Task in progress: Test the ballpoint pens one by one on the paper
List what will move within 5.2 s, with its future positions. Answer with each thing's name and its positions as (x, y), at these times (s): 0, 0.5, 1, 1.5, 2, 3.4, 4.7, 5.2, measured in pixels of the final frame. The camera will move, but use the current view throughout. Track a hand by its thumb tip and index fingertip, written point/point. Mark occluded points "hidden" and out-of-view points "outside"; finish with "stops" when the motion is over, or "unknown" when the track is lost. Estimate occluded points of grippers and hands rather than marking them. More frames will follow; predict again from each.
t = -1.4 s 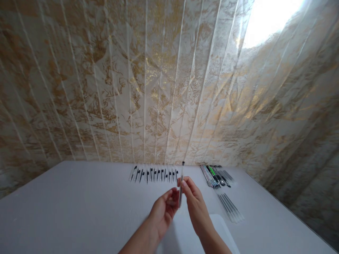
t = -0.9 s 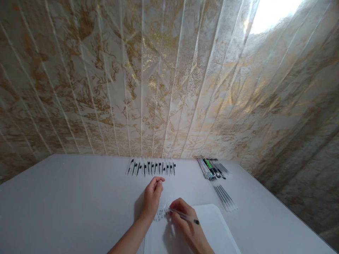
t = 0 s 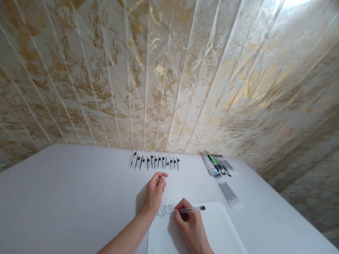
clear pen with black end: (190, 210) (190, 208) (190, 209) (211, 210) (199, 204) (241, 194) hidden (238, 195)
left hand: (165, 177)/(167, 178) (165, 177)/(167, 178) (167, 179)/(167, 177) (173, 190)/(174, 175) (178, 201)/(185, 184) (200, 241)/(209, 219) (196, 246)/(200, 216) unknown
right hand: (175, 210)/(177, 216) (176, 210)/(178, 215) (175, 211)/(179, 217) (194, 199)/(188, 197) (190, 200)/(187, 205) (236, 187)/(234, 190) (223, 186)/(227, 180) (176, 157)/(179, 154)

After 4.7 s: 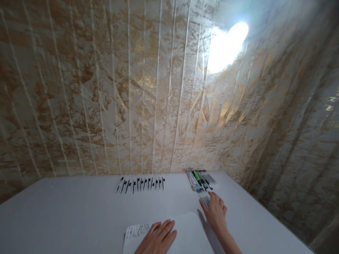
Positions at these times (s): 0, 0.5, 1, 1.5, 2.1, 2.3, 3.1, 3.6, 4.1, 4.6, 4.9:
clear pen barrel: hidden hidden hidden (168, 224) (145, 202) (144, 189) (158, 193) (152, 198) (158, 196) stops
black ink refill: hidden hidden hidden (172, 210) (168, 207) (172, 189) (163, 184) hidden hidden hidden hidden
black pen end cap: (172, 206) (172, 206) (172, 206) (172, 206) (172, 206) (172, 206) (172, 203) (171, 202) (163, 185) stops
right hand: (203, 200)/(207, 193) (163, 177)/(165, 174) (169, 188)/(172, 184) (189, 195)/(183, 192) (178, 211)/(174, 212) (173, 191)/(172, 193) (162, 187)/(162, 186) (174, 205)/(171, 202) (163, 188)/(167, 186) (161, 189)/(162, 188) (160, 190)/(160, 182)

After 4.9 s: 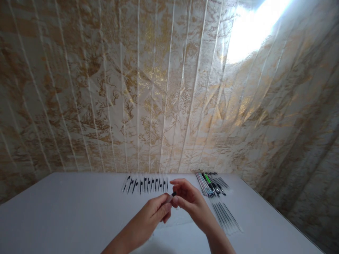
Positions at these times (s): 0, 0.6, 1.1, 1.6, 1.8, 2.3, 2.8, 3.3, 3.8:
clear pen barrel: (167, 202) (166, 208) (165, 207) (163, 205) (164, 205) (164, 205) (164, 205) (164, 204) (159, 194)
black pen end cap: (174, 194) hidden hidden hidden (171, 201) (171, 201) (170, 201) (170, 201) (168, 182)
left hand: (174, 202)/(169, 215) (174, 209)/(173, 220) (170, 208)/(168, 219) (169, 205)/(166, 216) (169, 206)/(168, 216) (168, 205)/(165, 215) (169, 206)/(167, 214) (169, 206)/(166, 215) (171, 189)/(175, 190)
right hand: (173, 198)/(171, 188) (173, 199)/(178, 213) (171, 196)/(175, 208) (169, 197)/(173, 208) (170, 192)/(175, 210) (169, 196)/(172, 205) (170, 192)/(175, 210) (171, 195)/(174, 206) (169, 199)/(169, 205)

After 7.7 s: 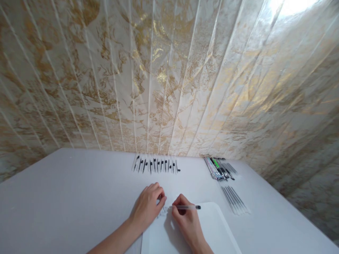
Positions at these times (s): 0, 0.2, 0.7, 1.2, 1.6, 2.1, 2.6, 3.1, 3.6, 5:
clear pen barrel: (185, 207) (185, 208) (186, 208) (186, 208) (189, 209) (201, 198) (196, 201) (188, 203) (189, 204) (245, 199)
black pen end cap: (198, 207) (197, 208) (198, 207) (198, 208) (202, 209) (217, 197) (208, 181) (201, 186) (199, 182) hidden
left hand: (162, 196)/(162, 202) (162, 197)/(163, 202) (163, 197)/(163, 202) (163, 197)/(163, 203) (159, 186)/(163, 182) (169, 191)/(172, 181) (183, 206)/(191, 193) (166, 187)/(178, 187) (174, 187)/(190, 195) (194, 247)/(197, 219)
right hand: (174, 208)/(176, 212) (174, 208)/(176, 212) (175, 209)/(177, 213) (174, 209)/(177, 213) (176, 206)/(179, 213) (186, 194)/(184, 197) (185, 195)/(186, 202) (178, 202)/(176, 206) (179, 202)/(177, 208) (230, 193)/(235, 189)

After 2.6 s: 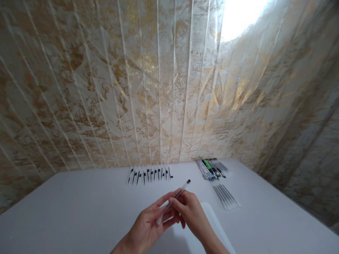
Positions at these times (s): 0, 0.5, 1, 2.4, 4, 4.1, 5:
clear pen barrel: (174, 200) (169, 203) (168, 204) (234, 194) stops
clear pen barrel: hidden hidden hidden hidden (172, 190) (171, 194) (161, 185)
black pen end cap: (189, 181) (182, 186) (180, 183) hidden hidden hidden hidden
left hand: (166, 207)/(174, 194) (154, 194)/(166, 192) (159, 192)/(175, 197) (188, 249)/(189, 221) unknown
right hand: (168, 197)/(171, 204) (161, 204)/(163, 209) (163, 204)/(162, 210) (221, 190)/(226, 187) (183, 195)/(176, 189) (183, 193)/(177, 188) (183, 198)/(180, 199)

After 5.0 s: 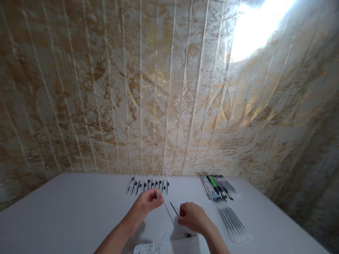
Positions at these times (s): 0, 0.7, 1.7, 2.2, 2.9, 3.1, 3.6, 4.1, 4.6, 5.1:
clear pen barrel: (162, 200) (170, 209) (168, 211) (167, 212) (164, 207) (164, 208) (164, 209) (163, 208) (156, 200) (207, 177)
black ink refill: (175, 211) (185, 192) hidden hidden hidden hidden hidden hidden hidden hidden
black pen end cap: (189, 235) (189, 235) (179, 204) (177, 208) (173, 202) (173, 204) (172, 205) (171, 205) (162, 185) (224, 167)
left hand: (165, 199)/(162, 203) (174, 214)/(175, 219) (173, 213)/(176, 220) (173, 214)/(174, 226) (172, 207)/(171, 218) (172, 208)/(168, 221) (173, 209)/(172, 219) (171, 210)/(170, 220) (164, 191)/(168, 199) (179, 217)/(185, 217)
right hand: (184, 218)/(181, 219) (176, 202)/(175, 204) (183, 209)/(181, 209) (180, 213)/(177, 212) (175, 196)/(177, 208) (172, 195)/(177, 212) (171, 197)/(177, 215) (173, 200)/(176, 209) (164, 211)/(163, 215) (194, 181)/(187, 190)

